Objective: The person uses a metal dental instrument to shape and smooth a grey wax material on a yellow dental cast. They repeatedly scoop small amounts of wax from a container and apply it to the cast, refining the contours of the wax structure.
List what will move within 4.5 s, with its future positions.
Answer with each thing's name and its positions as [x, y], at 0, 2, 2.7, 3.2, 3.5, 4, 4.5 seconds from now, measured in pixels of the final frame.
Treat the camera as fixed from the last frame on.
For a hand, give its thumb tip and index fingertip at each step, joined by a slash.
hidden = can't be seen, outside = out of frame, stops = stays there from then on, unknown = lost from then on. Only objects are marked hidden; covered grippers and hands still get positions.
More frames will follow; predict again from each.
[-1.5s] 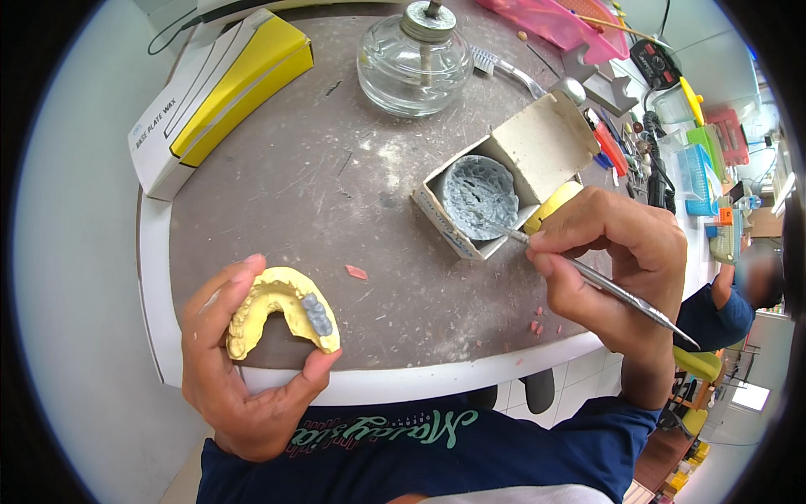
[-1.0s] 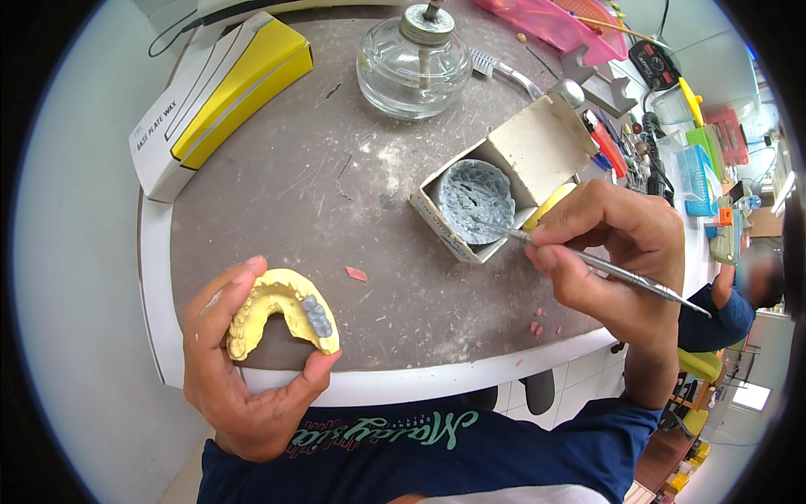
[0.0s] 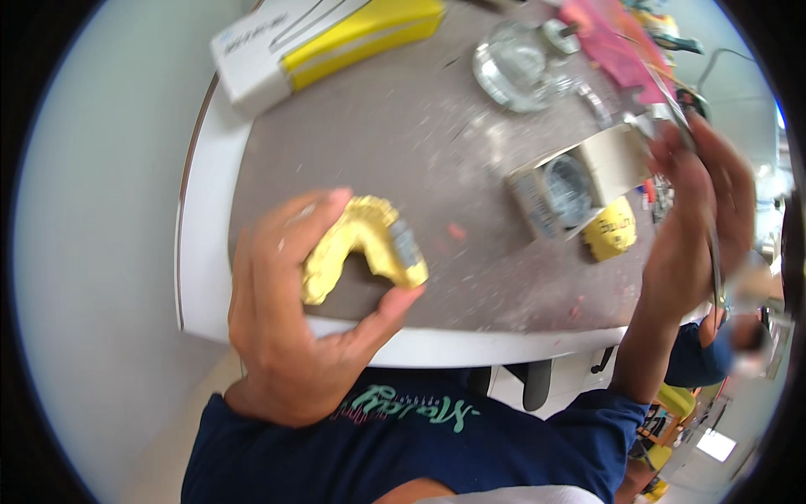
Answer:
yellow dental cast with grey wax teeth: [366, 238] [387, 244] stops
metal dental wax instrument: [694, 157] [496, 342] [494, 346] stops
left hand: [385, 279]/[337, 196] [403, 276]/[364, 202] stops
right hand: [695, 151]/[688, 114] [476, 347]/[502, 335] [465, 348]/[499, 339] [465, 346]/[498, 340] [464, 345]/[497, 340] [467, 346]/[499, 339] [477, 351]/[499, 338]

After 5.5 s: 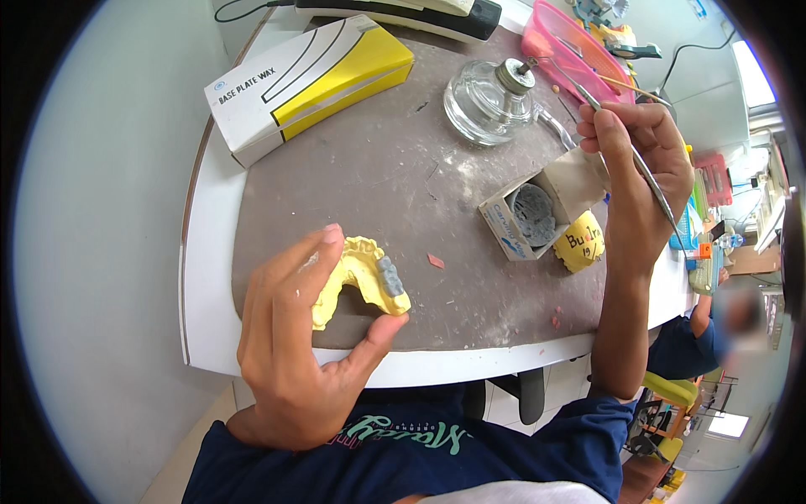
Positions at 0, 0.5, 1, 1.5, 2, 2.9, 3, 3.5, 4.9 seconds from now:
metal dental wax instrument: [618, 136] [618, 130] [490, 367] [468, 369] [464, 366] [466, 365] [466, 365] [468, 365] [624, 139]
right hand: [604, 114]/[603, 110] [603, 109]/[600, 103] [465, 371]/[496, 360] [440, 367]/[471, 363] [438, 364]/[469, 361] unknown

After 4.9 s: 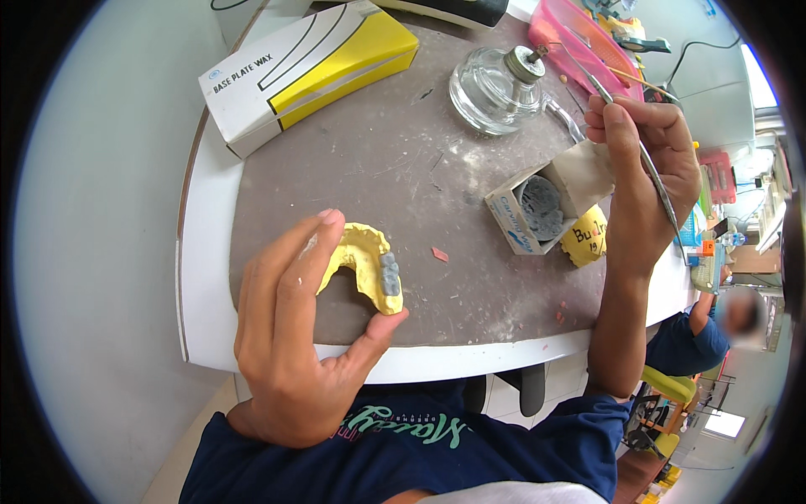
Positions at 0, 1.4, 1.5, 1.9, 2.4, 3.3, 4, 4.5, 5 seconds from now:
yellow dental cast with grey wax teeth: [360, 257] [370, 270] stops
metal dental wax instrument: [630, 131] [472, 359] [476, 361] [471, 361] [471, 360] [469, 359] [475, 359] stops
right hand: [610, 107]/[611, 103] [446, 361]/[477, 354] [447, 362]/[478, 355] [444, 361]/[475, 355] [445, 363]/[475, 356] [440, 361]/[473, 356] [447, 361]/[477, 354] stops

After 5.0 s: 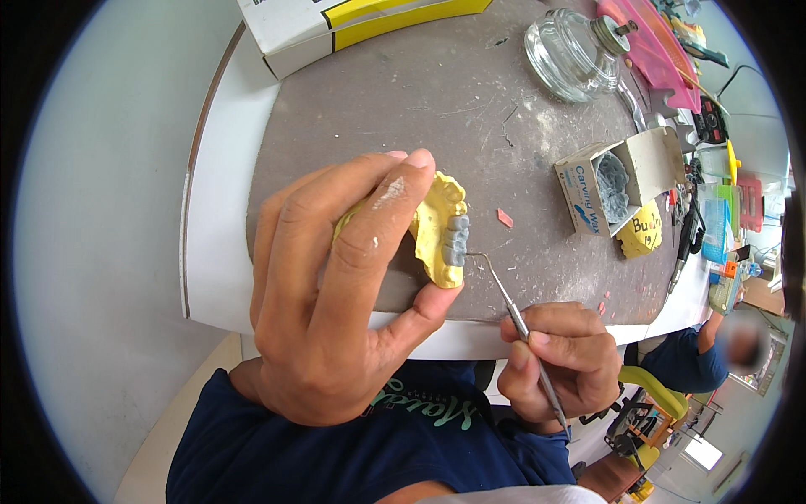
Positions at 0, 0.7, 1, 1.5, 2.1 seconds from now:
yellow dental cast with grey wax teeth: [430, 223] [429, 222] [429, 222] [427, 223] [411, 252]
metal dental wax instrument: [528, 341] [521, 341] [521, 340] [548, 339] [710, 254]
right hand: [494, 338]/[535, 337] [489, 341]/[529, 340] [488, 339]/[529, 339] [519, 341]/[559, 331] [708, 240]/[710, 226]

